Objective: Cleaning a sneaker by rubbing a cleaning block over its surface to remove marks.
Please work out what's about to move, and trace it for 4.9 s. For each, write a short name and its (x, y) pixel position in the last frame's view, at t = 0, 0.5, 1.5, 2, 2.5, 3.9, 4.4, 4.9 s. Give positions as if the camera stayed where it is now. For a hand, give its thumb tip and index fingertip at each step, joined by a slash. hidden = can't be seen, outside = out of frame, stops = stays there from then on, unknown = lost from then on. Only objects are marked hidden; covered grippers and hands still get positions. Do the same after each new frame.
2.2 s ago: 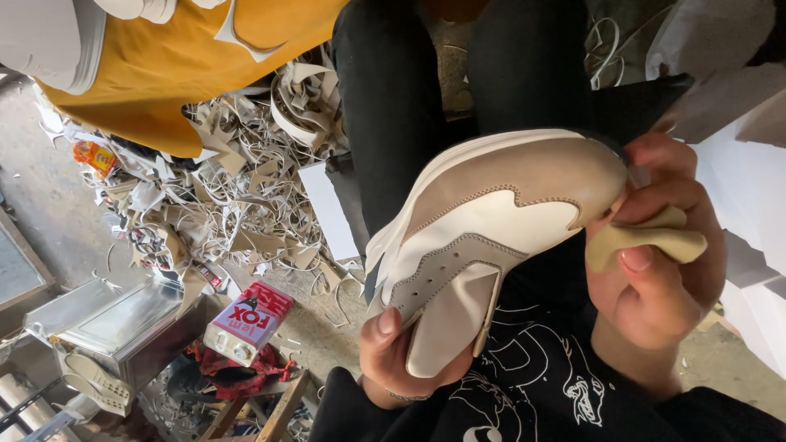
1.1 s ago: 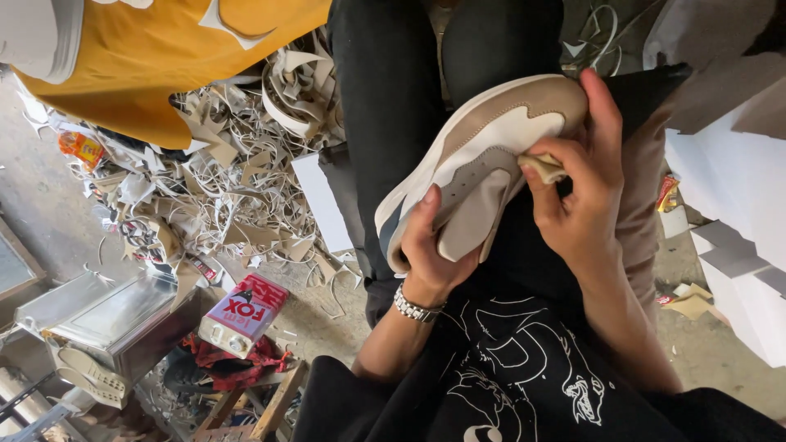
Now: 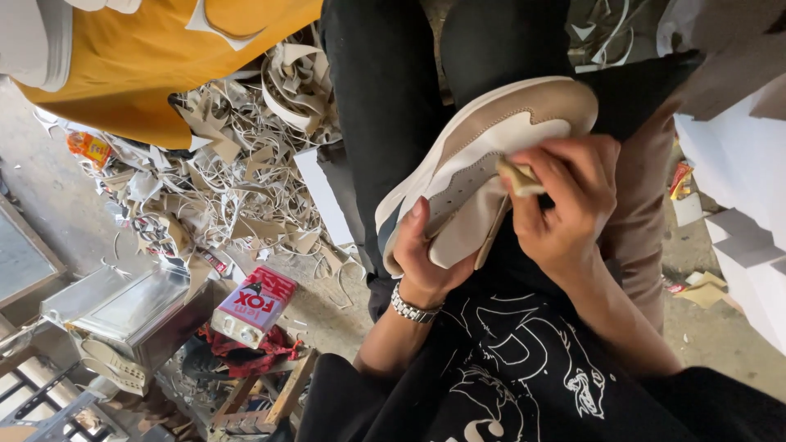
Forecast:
beige and white sneaker: (479, 166) (481, 166) (476, 163) (476, 163) (475, 160) (487, 193) (484, 198) (483, 192)
tan rubber cleaning block: (519, 178) (531, 200) (555, 160) (559, 158) (584, 93) (623, 143) (606, 163) (601, 131)
left hand: (427, 220)/(445, 169) (466, 230)/(401, 173) (475, 214)/(403, 199) (455, 211)/(450, 186) (485, 231)/(429, 207) (484, 252)/(505, 209) (484, 251)/(503, 205) (486, 242)/(513, 198)
right hand: (499, 163)/(515, 163) (517, 176)/(529, 178) (548, 131)/(556, 131) (554, 135)/(561, 128) (571, 82)/(582, 74) (612, 130)/(618, 123) (595, 151)/(603, 139) (588, 114)/(596, 111)

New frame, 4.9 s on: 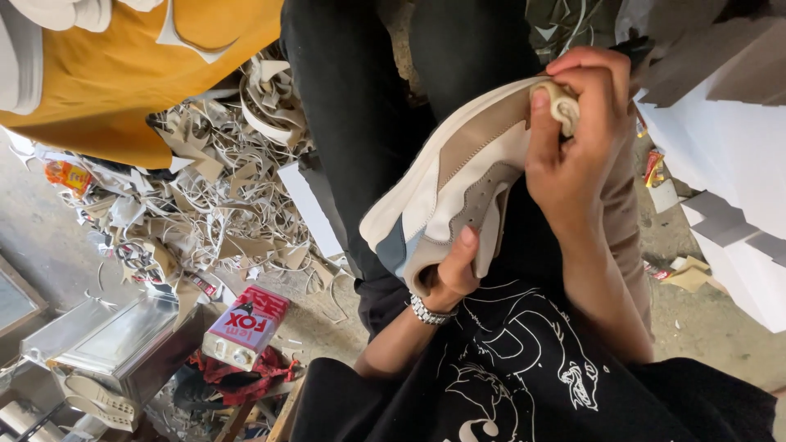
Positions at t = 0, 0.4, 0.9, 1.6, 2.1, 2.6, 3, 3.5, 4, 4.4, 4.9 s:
beige and white sneaker: (458, 178) (460, 177) (455, 183) (457, 180) (455, 170) (467, 169) (462, 176) (465, 176) (464, 183) (458, 176) (464, 122)
tan rubber cleaning block: (559, 106) (574, 100) (572, 130) (578, 130) (563, 102) (650, 65) (558, 128) (530, 162) (669, 119) (513, 169) (559, 79)
left hand: (466, 229)/(489, 185) (471, 225)/(495, 185) (467, 226)/(496, 184) (453, 224)/(479, 172) (469, 218)/(488, 168) (467, 219)/(490, 169) (478, 233)/(488, 160) (463, 229)/(475, 163) (431, 243)/(455, 183) (464, 246)/(452, 177) (460, 172)/(372, 148)
right hand: (545, 91)/(553, 88) (562, 87)/(568, 82) (556, 110)/(564, 102) (543, 119)/(556, 107) (545, 91)/(552, 85) (619, 55)/(633, 34) (541, 115)/(552, 111) (516, 142)/(528, 135) (644, 125)/(651, 104) (511, 149)/(504, 145) (543, 69)/(554, 69)

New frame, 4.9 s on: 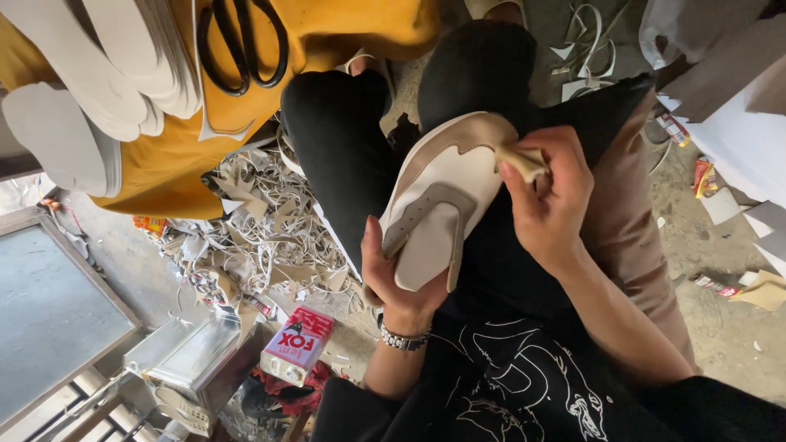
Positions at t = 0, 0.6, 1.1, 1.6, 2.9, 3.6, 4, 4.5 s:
beige and white sneaker: (442, 199) (442, 187) (443, 202) (430, 195) (446, 210) (454, 200) (449, 215) (438, 212)
tan rubber cleaning block: (522, 162) (532, 82) (524, 174) (489, 190) (525, 195) (493, 140) (480, 173) (469, 170)
left hand: (446, 239)/(358, 233) (448, 237)/(354, 220) (367, 209)/(424, 189) (356, 209)/(412, 183) (471, 274)/(400, 260) (485, 247)/(416, 251) (459, 249)/(470, 226) (431, 245)/(466, 207)
right hand: (505, 154)/(517, 152) (518, 91)/(523, 90) (506, 183)/(519, 160) (477, 185)/(485, 177) (512, 198)/(518, 177) (473, 137)/(495, 134) (461, 166)/(485, 157) (453, 169)/(472, 163)

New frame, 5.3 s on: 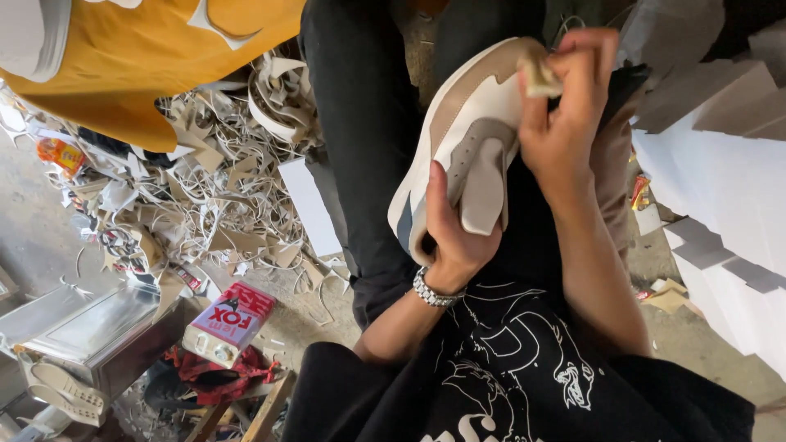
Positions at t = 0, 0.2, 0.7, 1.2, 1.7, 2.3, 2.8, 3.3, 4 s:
beige and white sneaker: (467, 145) (467, 145) (466, 148) (464, 135) (462, 141) (462, 141) (464, 144) (485, 170) (475, 186)
tan rubber cleaning block: (540, 77) (566, 74) (545, 88) (544, 45) (526, 112) (538, 63) (553, 63) (721, 48) (633, 114)
left hand: (495, 193)/(429, 172) (495, 185)/(422, 176) (432, 168)/(483, 138) (489, 185)/(416, 161) (492, 184)/(409, 155) (439, 155)/(494, 145) (489, 184)/(413, 158) (500, 228)/(407, 218) (418, 256)/(465, 213)
right hand: (526, 66)/(543, 80) (536, 86)/(554, 77) (535, 76)/(555, 91) (526, 44)/(536, 27) (497, 114)/(522, 108) (526, 58)/(549, 46) (519, 67)/(542, 45) (708, 30)/(714, 25) (619, 121)/(613, 107)

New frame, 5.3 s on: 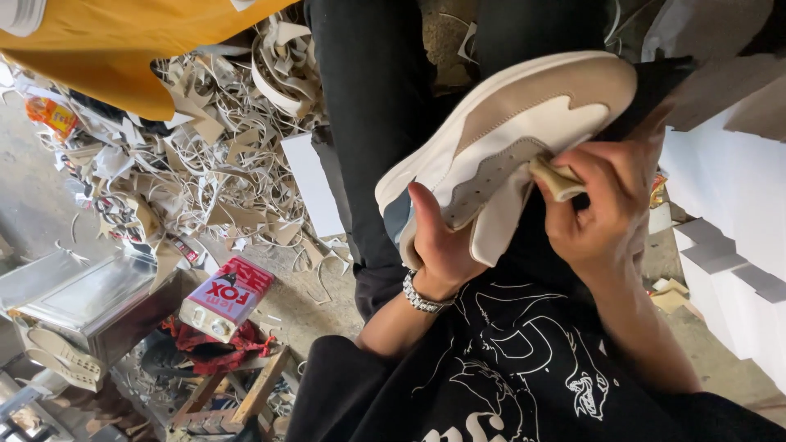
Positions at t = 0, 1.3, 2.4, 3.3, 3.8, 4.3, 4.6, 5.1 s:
beige and white sneaker: (497, 153) (512, 172) (512, 142) (524, 136) (539, 121) (522, 135) stops
tan rubber cleaning block: (556, 178) (569, 158) (579, 151) (574, 160) (572, 135) (565, 130) (569, 142) (638, 165)
left hand: (413, 188)/(517, 152) (474, 207)/(520, 180) (432, 166)/(519, 144) (433, 154)/(522, 124) (457, 140)/(559, 129) (481, 179)/(503, 118) (506, 195)/(461, 113) (465, 198)/(439, 152)
right hand: (543, 167)/(557, 165) (549, 155)/(577, 147) (561, 127)/(580, 127) (560, 145)/(582, 138) (557, 113)/(574, 121) (548, 109)/(565, 115) (553, 120)/(571, 128) (628, 165)/(625, 155)

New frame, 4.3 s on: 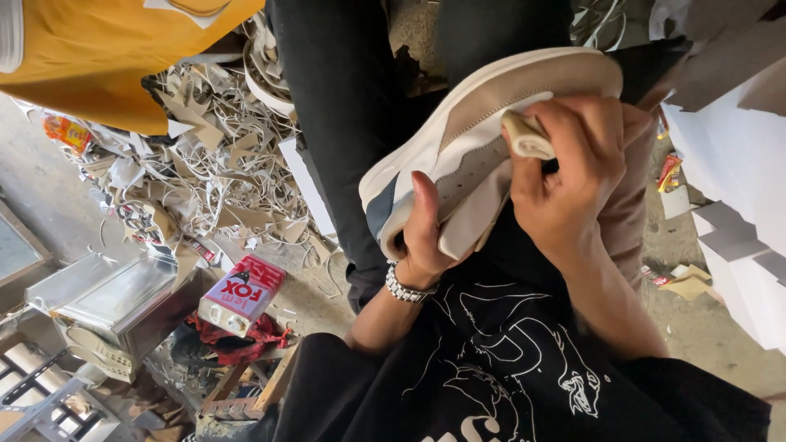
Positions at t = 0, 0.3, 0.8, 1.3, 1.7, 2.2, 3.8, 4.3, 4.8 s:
beige and white sneaker: (476, 147) (484, 141) (493, 141) (483, 144) (485, 140) (482, 146) (493, 179) (493, 190) (418, 212)
tan rubber cleaning block: (527, 136) (532, 148) (607, 170) (549, 165) (567, 151) (557, 154) (678, 133) (496, 202) (537, 236)
left hand: (434, 197)/(460, 128) (465, 209)/(417, 125) (433, 208)/(400, 164) (410, 190)/(495, 150) (400, 181)/(504, 162) (395, 190)/(514, 176) (551, 262)/(544, 177) (539, 218)/(519, 215) (456, 306)/(472, 259)
right hand: (505, 116)/(528, 119) (513, 127)/(534, 132) (594, 171)/(595, 158) (533, 139)/(543, 146) (548, 127)/(559, 146) (549, 128)/(565, 145) (644, 128)/(674, 116) (518, 185)/(509, 184) (533, 232)/(521, 215)

